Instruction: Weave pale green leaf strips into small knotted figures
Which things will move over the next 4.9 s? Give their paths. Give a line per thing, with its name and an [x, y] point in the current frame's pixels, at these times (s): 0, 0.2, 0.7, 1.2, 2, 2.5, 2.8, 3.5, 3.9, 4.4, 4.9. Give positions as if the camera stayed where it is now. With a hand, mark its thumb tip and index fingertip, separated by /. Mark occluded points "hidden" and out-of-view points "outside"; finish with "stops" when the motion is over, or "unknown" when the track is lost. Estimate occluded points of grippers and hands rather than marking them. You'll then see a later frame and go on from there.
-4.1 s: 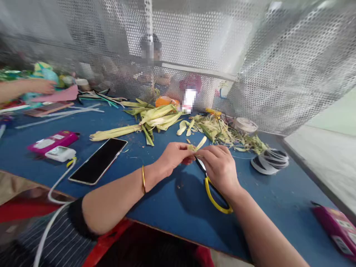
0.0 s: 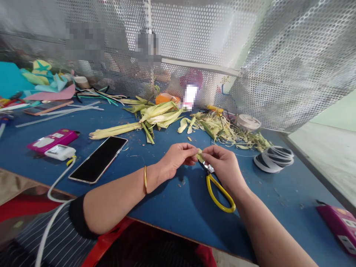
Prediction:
knotted pale green leaf figure: [200, 155] [199, 154] [199, 154] [199, 156] [200, 156] [200, 170] [202, 169] [197, 154] [199, 154] [197, 149] [199, 150]
left hand: [200, 150]/[197, 154] [199, 149]/[197, 153] [199, 152]/[197, 152] [204, 161]/[202, 163] [203, 161]/[199, 171] [211, 167]/[205, 172] [215, 175]/[208, 179] [205, 157]/[202, 162] [206, 158]/[204, 162] [197, 142]/[203, 154] [200, 154]/[204, 160]
right hand: [201, 153]/[202, 157] [201, 152]/[202, 155] [200, 155]/[205, 152] [200, 152]/[198, 155] [198, 151]/[200, 158] [197, 156]/[203, 162] [197, 153]/[201, 159] [204, 151]/[205, 158] [209, 147]/[210, 155] [211, 146]/[210, 146] [201, 152]/[197, 146]

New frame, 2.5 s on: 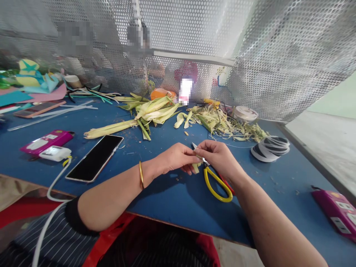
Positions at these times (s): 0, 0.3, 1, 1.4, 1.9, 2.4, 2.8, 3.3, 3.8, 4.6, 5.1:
knotted pale green leaf figure: [196, 163] [198, 162] [193, 148] [194, 147] [193, 143] [194, 144] [193, 146] [193, 146] [192, 143] stops
left hand: [207, 160]/[201, 165] [210, 168]/[204, 172] [200, 150]/[198, 156] [202, 151]/[200, 155] [192, 136]/[199, 148] [196, 148]/[200, 153] [195, 156]/[201, 154] [196, 155]/[199, 153] [200, 144]/[200, 151] [196, 144]/[195, 150] [194, 146]/[194, 151]
right hand: [193, 150]/[199, 156] [192, 147]/[197, 153] [199, 145]/[201, 151] [205, 141]/[206, 148] [206, 139]/[205, 139] [197, 146]/[193, 140] [196, 148]/[191, 147] [199, 153]/[192, 145] [199, 146]/[195, 144] [196, 147]/[193, 148] [197, 147]/[194, 151]

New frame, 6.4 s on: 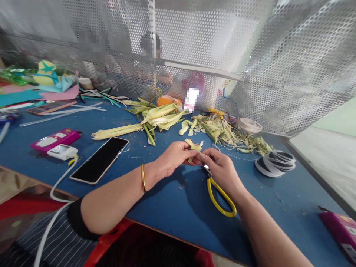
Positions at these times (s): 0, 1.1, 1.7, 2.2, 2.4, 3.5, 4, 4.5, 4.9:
knotted pale green leaf figure: [195, 149] [197, 148] [197, 152] [197, 158] [197, 159] stops
left hand: [204, 153]/[202, 153] [207, 151]/[201, 153] [203, 144]/[197, 155] [208, 160]/[202, 163] [205, 164]/[202, 166] [209, 166]/[200, 169] stops
right hand: [200, 153]/[202, 162] [202, 154]/[202, 163] [209, 146]/[205, 151] [202, 153]/[203, 159] [203, 153]/[204, 159] [208, 147]/[205, 155] [205, 149]/[203, 158] stops

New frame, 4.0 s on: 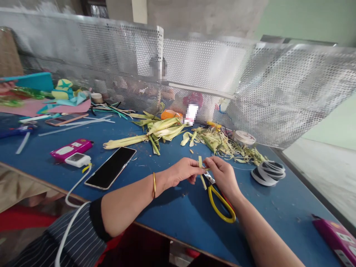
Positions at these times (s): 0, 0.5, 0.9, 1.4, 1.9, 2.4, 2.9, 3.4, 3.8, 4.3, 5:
knotted pale green leaf figure: [201, 169] [200, 168] [200, 169] [202, 170] [204, 174] [206, 176] [201, 168] [203, 176] [210, 180] [200, 160] [202, 159]
left hand: [211, 171]/[201, 175] [210, 170]/[200, 173] [211, 172]/[201, 173] [211, 173]/[202, 176] [215, 172]/[202, 178] [213, 177]/[211, 184] [206, 158]/[205, 172] [213, 174]/[210, 183] [218, 183]/[210, 192] [200, 153]/[205, 164] [205, 161]/[205, 164]
right hand: [206, 158]/[204, 166] [207, 157]/[204, 164] [205, 158]/[204, 166] [207, 156]/[204, 166] [203, 161]/[205, 167] [206, 157]/[208, 165] [207, 162]/[206, 168] [209, 165]/[210, 173] [207, 168]/[209, 175] [209, 166]/[209, 174] [210, 170]/[205, 165]

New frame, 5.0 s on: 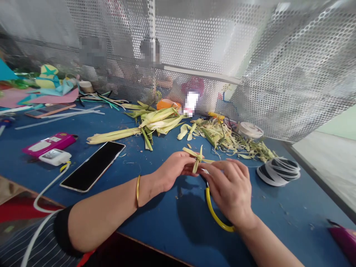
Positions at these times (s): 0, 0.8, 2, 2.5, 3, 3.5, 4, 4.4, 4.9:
knotted pale green leaf figure: [199, 158] [199, 162] [203, 174] [203, 175] [202, 174] [200, 171] [204, 170] [205, 167] [198, 161]
left hand: [203, 160]/[203, 163] [209, 167]/[207, 167] [212, 178]/[206, 181] [211, 178]/[203, 183] [207, 172]/[203, 180] [206, 166]/[200, 178] [210, 170]/[205, 178] [206, 173]/[210, 172] [204, 160]/[197, 171]
right hand: [208, 171]/[202, 165] [205, 174]/[200, 171] [207, 170]/[208, 175] [205, 166]/[207, 176] [207, 166]/[209, 175] [216, 156]/[208, 171] [211, 161]/[211, 171] [215, 156]/[210, 162] [209, 166]/[207, 174]

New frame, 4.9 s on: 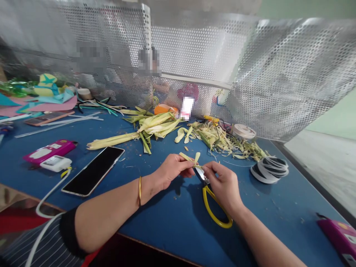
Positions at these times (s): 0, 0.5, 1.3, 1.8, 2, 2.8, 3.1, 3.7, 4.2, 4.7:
knotted pale green leaf figure: [195, 162] [195, 163] [200, 169] [199, 170] [199, 171] [199, 172] [198, 174] [196, 167] stops
left hand: [200, 161]/[194, 172] [196, 156]/[195, 158] [197, 164]/[192, 161] [196, 166]/[196, 168] [196, 164]/[197, 167] [199, 161]/[195, 170] [199, 168]/[195, 172] [195, 159]/[189, 166] [190, 163]/[191, 164] [187, 165]/[186, 160]
right hand: [204, 166]/[204, 175] [204, 166]/[201, 171] [200, 166]/[203, 174] [197, 170]/[198, 174] [197, 169]/[200, 177] [197, 170]/[199, 177] [196, 173]/[199, 179] [199, 168]/[198, 169] [204, 157]/[201, 157] [193, 133]/[187, 133]

